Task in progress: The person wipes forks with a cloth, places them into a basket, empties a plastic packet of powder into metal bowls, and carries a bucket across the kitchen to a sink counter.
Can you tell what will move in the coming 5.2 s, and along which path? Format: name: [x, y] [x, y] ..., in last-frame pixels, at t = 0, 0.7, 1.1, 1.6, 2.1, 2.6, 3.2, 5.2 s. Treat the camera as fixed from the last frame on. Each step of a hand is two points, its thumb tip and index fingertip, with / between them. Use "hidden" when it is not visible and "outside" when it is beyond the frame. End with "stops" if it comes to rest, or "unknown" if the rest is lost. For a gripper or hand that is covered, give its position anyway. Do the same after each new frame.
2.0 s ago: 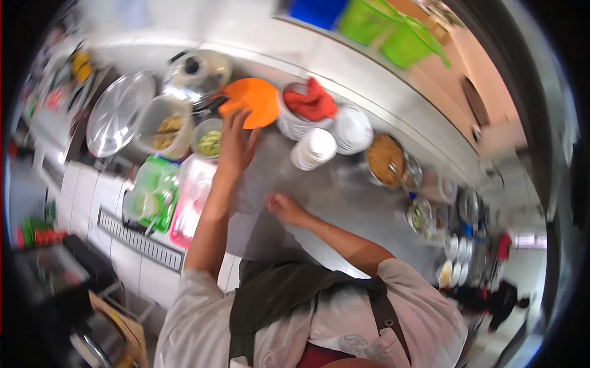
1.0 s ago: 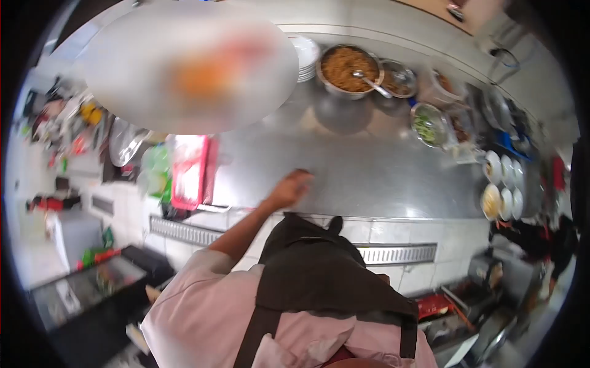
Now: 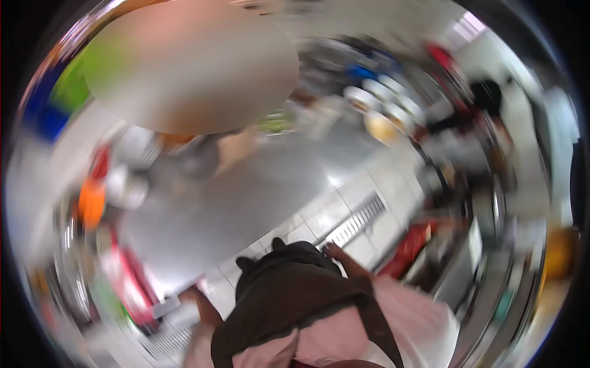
left hand: [177, 280]/[163, 288] [193, 299]/[177, 301] [263, 327]/[260, 324] [351, 298]/[352, 297] outside unknown
right hand: [316, 245]/[319, 246] [277, 231]/[281, 232] [245, 245]/[248, 244] [250, 262]/[252, 261] outside [182, 345]/[182, 344] [134, 359]/[134, 357] [310, 363]/[312, 355]

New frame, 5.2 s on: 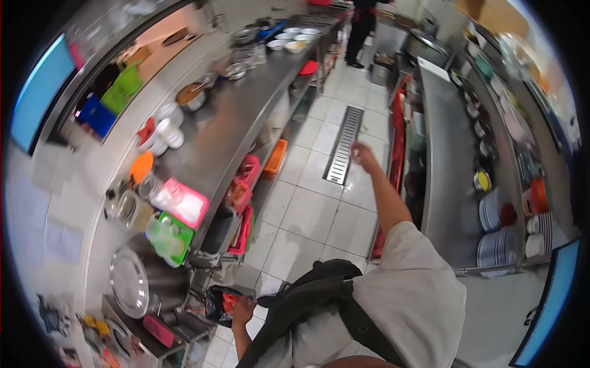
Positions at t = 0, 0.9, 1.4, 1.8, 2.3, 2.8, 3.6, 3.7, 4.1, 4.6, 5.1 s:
green perforated basket: [113, 99] [113, 99] [113, 99] [113, 99] [113, 99] [113, 99] [117, 93] [122, 90] [164, 88] [229, 94] [231, 93]
green plastic bucket: [129, 81] [129, 81] [129, 81] [129, 81] [129, 81] [129, 81] [130, 75] [131, 76] [186, 61] [246, 72] [245, 71]
green plastic bucket handle: hidden hidden [123, 65] [123, 65] [123, 65] [123, 65] [129, 66] [128, 67] [176, 46] [244, 62] [233, 59]
bunch of metal forks: hidden hidden hidden hidden hidden hidden [121, 89] [125, 86] [165, 83] [231, 89] [231, 88]
left hand: [255, 302]/[249, 295] [269, 231]/[266, 233] [309, 130]/[306, 130] [305, 141]/[305, 150] [294, 82]/[293, 87] [188, 92]/[190, 95] [124, 95]/[120, 92] [127, 94]/[124, 90] [163, 91]/[162, 85] [228, 96]/[227, 92] [213, 99]/[209, 93]
right hand: [352, 151]/[350, 149] [382, 193]/[382, 194] [381, 166]/[383, 168] [377, 119]/[379, 119] [349, 106]/[345, 106] [280, 86]/[280, 90] [135, 73]/[131, 69] [137, 71]/[136, 69] [196, 56]/[193, 53] [256, 72]/[253, 70] [228, 63]/[221, 64]

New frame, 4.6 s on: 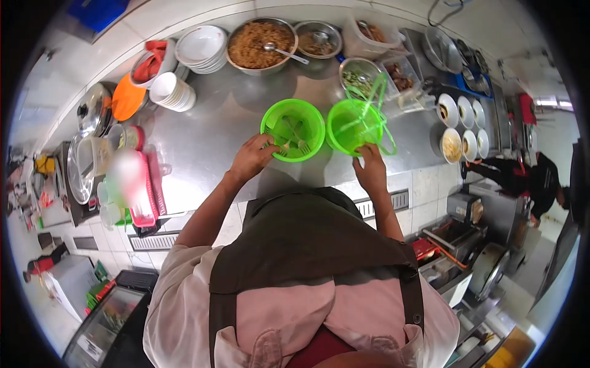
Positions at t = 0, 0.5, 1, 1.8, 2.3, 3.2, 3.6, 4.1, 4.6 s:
blue stacked cutlery bin: [96, 11] [96, 11] [96, 11] outside outside [98, 6] stops
bunch of metal forks: [294, 138] [300, 132] [300, 132] [300, 132] [300, 132] [300, 132] [300, 132] [301, 129] [301, 121]
left hand: [271, 154]/[277, 148] [240, 147]/[241, 135] [133, 137]/[128, 134] [176, 158]/[172, 157] [175, 158]/[172, 156] [174, 156]/[172, 156] [178, 157]/[176, 158] [181, 153]/[180, 151] [263, 149]/[261, 141]
right hand: [356, 160]/[359, 149] [320, 140]/[314, 114] outside outside outside [78, 37]/[76, 29] [120, 25]/[117, 21] [301, 119]/[303, 117] [309, 139]/[305, 133]

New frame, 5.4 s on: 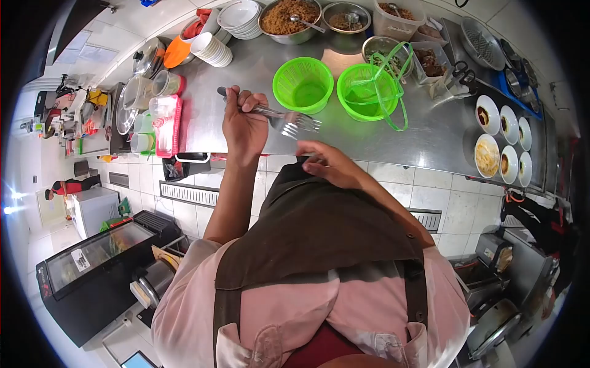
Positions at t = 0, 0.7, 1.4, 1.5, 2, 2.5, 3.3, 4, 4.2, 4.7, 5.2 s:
bunch of metal forks: [277, 115] [246, 118] [153, 130] [148, 131] [151, 98] [180, 106] [175, 106] [183, 118] [199, 128] [205, 126] [196, 133]
red cloth: [196, 24] [196, 24] [207, 17] [191, 17] [172, 98] [206, 96] [215, 117] [241, 128] [227, 121] [229, 111] [229, 113]
left hand: [228, 92]/[236, 92] [238, 142]/[251, 131] [148, 137]/[155, 135] [143, 135]/[150, 134] [146, 109]/[153, 106] [170, 119]/[174, 120] [179, 115]/[182, 111] [180, 120]/[187, 119] [193, 127]/[201, 130] [199, 140]/[204, 142] [190, 141]/[197, 143]
right hand: [309, 162]/[301, 144] [226, 123]/[226, 122] [206, 3]/[212, 1] outside [154, 93]/[157, 82] [186, 85]/[185, 76] [183, 103]/[184, 100] [210, 115]/[213, 106] [194, 123]/[203, 110] [190, 107]/[198, 101] [205, 108]/[205, 104]

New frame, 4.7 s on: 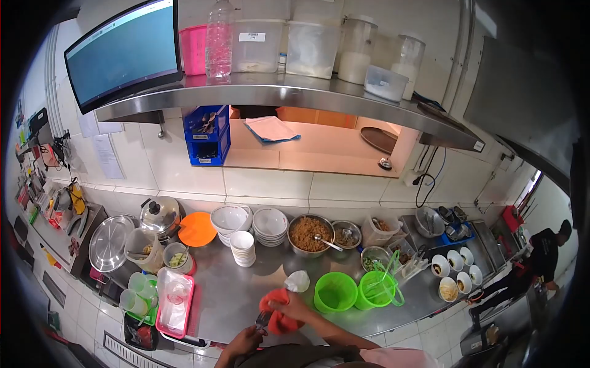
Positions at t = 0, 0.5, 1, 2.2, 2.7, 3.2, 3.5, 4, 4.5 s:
green perforated basket: [336, 292] [336, 292] [336, 292] [336, 292] [336, 292] [336, 292] [336, 292] [326, 291] [353, 294]
green plastic bucket: [376, 290] [376, 290] [376, 290] [376, 290] [376, 290] [376, 290] [372, 290] [387, 289] [367, 300]
green plastic bucket handle: [391, 277] [391, 277] [391, 277] [391, 277] [391, 277] [391, 277] [385, 275] [395, 269] [385, 302]
bunch of metal forks: [262, 322] [248, 326] [236, 282] hidden hidden hidden hidden hidden hidden
red cloth: [279, 311] [261, 312] [257, 328] [252, 314] [241, 291] stops
crumpled white tissue: [297, 282] [297, 282] [297, 282] [297, 282] [297, 280] [262, 312] [276, 307] [311, 296] [334, 292]
left hand: [262, 333]/[265, 335] [250, 333]/[255, 336] [241, 291]/[247, 293] [187, 152]/[194, 145] [248, 293]/[250, 292] [271, 306]/[273, 305] [283, 303]/[283, 303] [323, 295]/[322, 291] [344, 287]/[343, 284]
right hand: [270, 305]/[270, 301] [263, 306]/[260, 302] [244, 311]/[240, 307] [241, 306]/[242, 301] [288, 292]/[293, 287] [308, 290]/[306, 280] [385, 283]/[392, 277] [391, 287]/[397, 279] [376, 308]/[375, 304]

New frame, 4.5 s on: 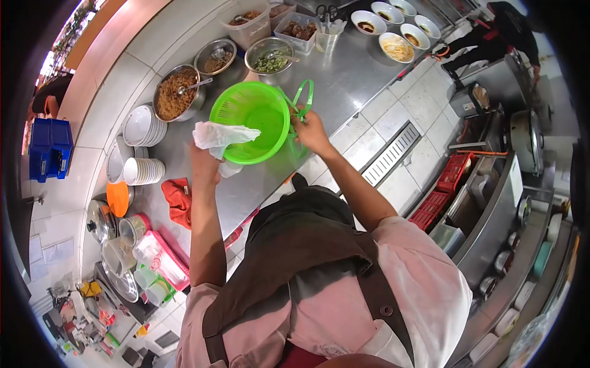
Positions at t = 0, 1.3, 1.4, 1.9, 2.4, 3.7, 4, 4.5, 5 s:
green perforated basket: [250, 121] [435, 160] [449, 151] [456, 90] [481, 67] [512, 80] [513, 101] [501, 120] [521, 209]
green plastic bucket: [281, 110] [438, 179] [451, 170] [462, 104] [484, 78] [507, 74] [506, 95] [493, 120] [515, 201]
green plastic bucket handle: [301, 103] [410, 186] [420, 180] [439, 194] [459, 141] [481, 88] stops
crumpled white tissue: [222, 139] [400, 154] [415, 145] [434, 92] [459, 67] [486, 64] [481, 46] [473, 78] [485, 131]
left hand: [217, 132]/[216, 129] [415, 158]/[414, 157] [430, 149]/[429, 149] [440, 95]/[440, 92] [467, 68]/[465, 65] [493, 61]/[493, 65] [486, 39]/[491, 44] [480, 72]/[481, 76] [493, 129]/[492, 134]
right hand: [293, 118]/[289, 113] [418, 198]/[418, 195] [429, 191]/[429, 188] [445, 196]/[445, 196] [474, 140]/[473, 140] [504, 90]/[501, 88] [508, 116]/[506, 115] [495, 133]/[494, 129] [511, 221]/[509, 221]

